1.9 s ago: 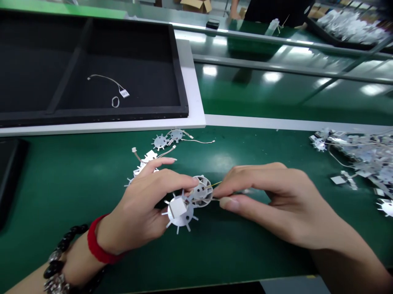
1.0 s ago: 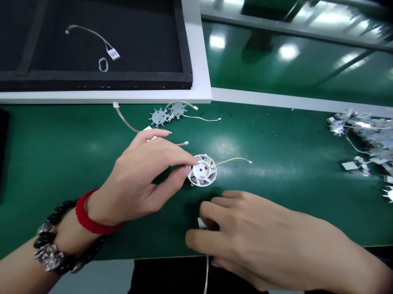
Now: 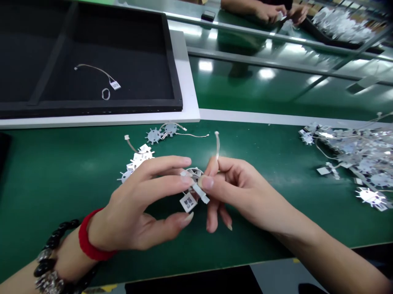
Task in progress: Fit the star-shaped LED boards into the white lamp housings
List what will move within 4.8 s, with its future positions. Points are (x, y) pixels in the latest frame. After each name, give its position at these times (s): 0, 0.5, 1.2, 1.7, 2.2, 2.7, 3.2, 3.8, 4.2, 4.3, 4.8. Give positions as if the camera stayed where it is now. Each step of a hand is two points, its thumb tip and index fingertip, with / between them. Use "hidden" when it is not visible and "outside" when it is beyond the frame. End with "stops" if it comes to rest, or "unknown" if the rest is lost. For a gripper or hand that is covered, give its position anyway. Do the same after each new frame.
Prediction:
star-shaped LED board with wire: (195, 187) (192, 186) (185, 176) (188, 189) (192, 186) (190, 177) (191, 179) (163, 151) (166, 156) (167, 157) (182, 181)
left hand: (188, 210)/(192, 187) (187, 201)/(197, 168) (187, 182)/(193, 165) (189, 188)/(185, 171) (192, 203)/(185, 183) (176, 190)/(184, 191) (183, 180)/(180, 159) (164, 149)/(168, 140) (171, 155)/(169, 143) (173, 155)/(170, 143) (182, 179)/(184, 171)
right hand: (190, 192)/(209, 190) (198, 183)/(207, 185) (204, 186)/(201, 157) (192, 206)/(189, 175) (193, 195)/(195, 180) (194, 179)/(197, 177) (191, 188)/(195, 177) (236, 220)/(234, 195) (226, 267)/(225, 257) unknown

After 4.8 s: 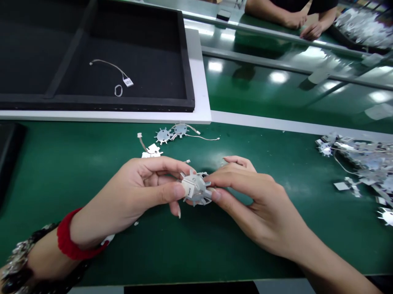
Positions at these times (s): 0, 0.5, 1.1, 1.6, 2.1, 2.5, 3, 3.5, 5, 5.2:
white round lamp housing: (202, 183) (202, 183) (202, 183) (202, 183) (203, 189) (202, 195) (204, 201) (202, 195) hidden hidden
star-shaped LED board with wire: (195, 189) (198, 201) (195, 193) (198, 188) (206, 187) (205, 194) (208, 204) (202, 195) (196, 193) (200, 198)
left hand: (195, 187)/(197, 177) (198, 198)/(203, 186) (194, 191)/(207, 179) (194, 188)/(203, 172) (205, 207)/(207, 167) (203, 211)/(209, 177) (200, 214)/(213, 191) (199, 210)/(207, 183) unknown
right hand: (208, 189)/(200, 193) (205, 203)/(210, 219) (210, 194)/(210, 208) (206, 185)/(207, 199) (214, 185)/(225, 197) (210, 191)/(225, 200) (211, 206)/(231, 213) (218, 189)/(224, 203) (222, 191)/(228, 201) (221, 187)/(232, 202)

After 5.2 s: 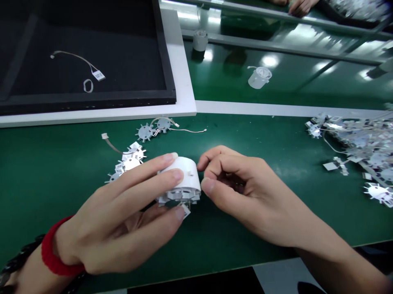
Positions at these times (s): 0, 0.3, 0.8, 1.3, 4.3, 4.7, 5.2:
white round lamp housing: hidden hidden (174, 187) (177, 194) (216, 6) outside outside
star-shaped LED board with wire: (180, 197) (175, 197) (174, 186) (172, 181) hidden hidden hidden
white round lamp housing: (260, 78) (260, 78) (260, 78) (260, 78) (260, 78) (260, 78) (180, 11)
white round lamp housing: (200, 41) (200, 41) (200, 41) (200, 41) (200, 41) outside (176, 6)
right hand: (202, 183)/(214, 197) (199, 184)/(210, 201) (202, 176)/(203, 189) (188, 213)/(179, 170) (207, 24)/(211, 14) (183, 44)/(181, 36) (191, 87)/(184, 63)

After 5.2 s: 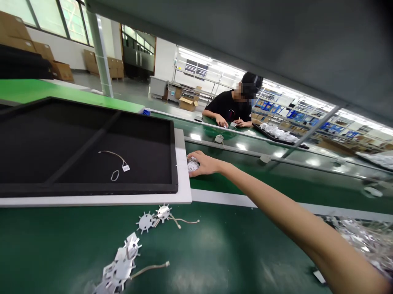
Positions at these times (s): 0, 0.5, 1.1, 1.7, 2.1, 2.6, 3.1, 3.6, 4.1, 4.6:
white round lamp housing: (193, 167) (219, 211) (216, 242) (179, 280) outside outside outside outside outside outside
white round lamp housing: (191, 159) (208, 193) (215, 213) stops
right hand: (190, 177)/(187, 160) (218, 227)/(206, 196) (219, 261)/(222, 251) outside outside outside outside outside outside outside

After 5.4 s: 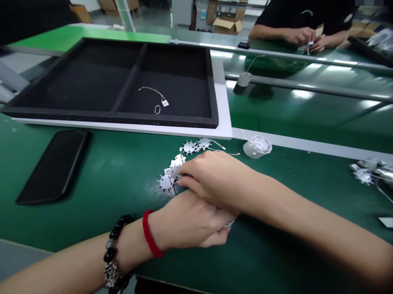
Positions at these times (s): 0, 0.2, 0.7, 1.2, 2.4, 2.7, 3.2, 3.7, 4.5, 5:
white round lamp housing: (228, 220) (221, 203) stops
star-shaped LED board with wire: (175, 172) (188, 172) (236, 190) (228, 193) (223, 202) (223, 198) (228, 200) (230, 208) (220, 202) (220, 202)
left hand: (224, 219)/(226, 215) (222, 215)/(233, 205) (237, 219)/(228, 172) (232, 194)/(227, 192) (231, 204)/(228, 201) (231, 203)/(226, 196) (233, 200)/(233, 194) (232, 223)/(233, 189) (223, 209)/(223, 188) (222, 209)/(225, 191)
right hand: (185, 182)/(193, 189) (202, 164)/(211, 180) (271, 196)/(272, 215) (251, 195)/(241, 192) (237, 210)/(237, 221) (231, 216)/(228, 209) (239, 200)/(241, 216) (242, 203)/(249, 222) (233, 197)/(236, 206) (240, 199)/(236, 204)

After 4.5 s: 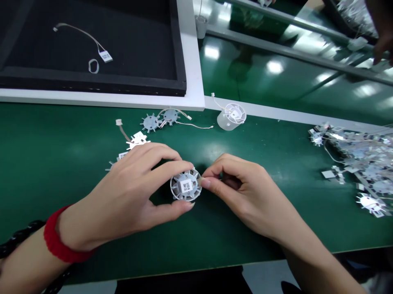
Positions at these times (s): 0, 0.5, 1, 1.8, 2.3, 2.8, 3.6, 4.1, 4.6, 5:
white round lamp housing: (185, 184) (187, 185) (188, 185) (186, 190) (185, 197) (188, 196) (282, 114) (260, 108) (264, 107) (264, 107)
white round lamp housing: (232, 117) (232, 117) (232, 117) (232, 117) (232, 117) (232, 117) (232, 117) (232, 117) (221, 156) (206, 164)
star-shaped LED board with wire: (187, 185) (189, 184) (191, 183) (193, 191) (188, 182) (189, 181) (290, 106) (266, 101) stops
left hand: (190, 192)/(189, 169) (188, 193)/(192, 173) (190, 194)/(192, 172) (177, 203)/(202, 191) (183, 212)/(198, 176) (180, 206)/(197, 167) unknown
right hand: (201, 178)/(204, 187) (209, 178)/(204, 184) (225, 177)/(208, 186) (219, 184)/(208, 191) (199, 222)/(196, 186) (199, 210)/(196, 182) (279, 128)/(297, 114) (248, 127)/(257, 110) (219, 168)/(225, 164) (236, 198)/(228, 163)

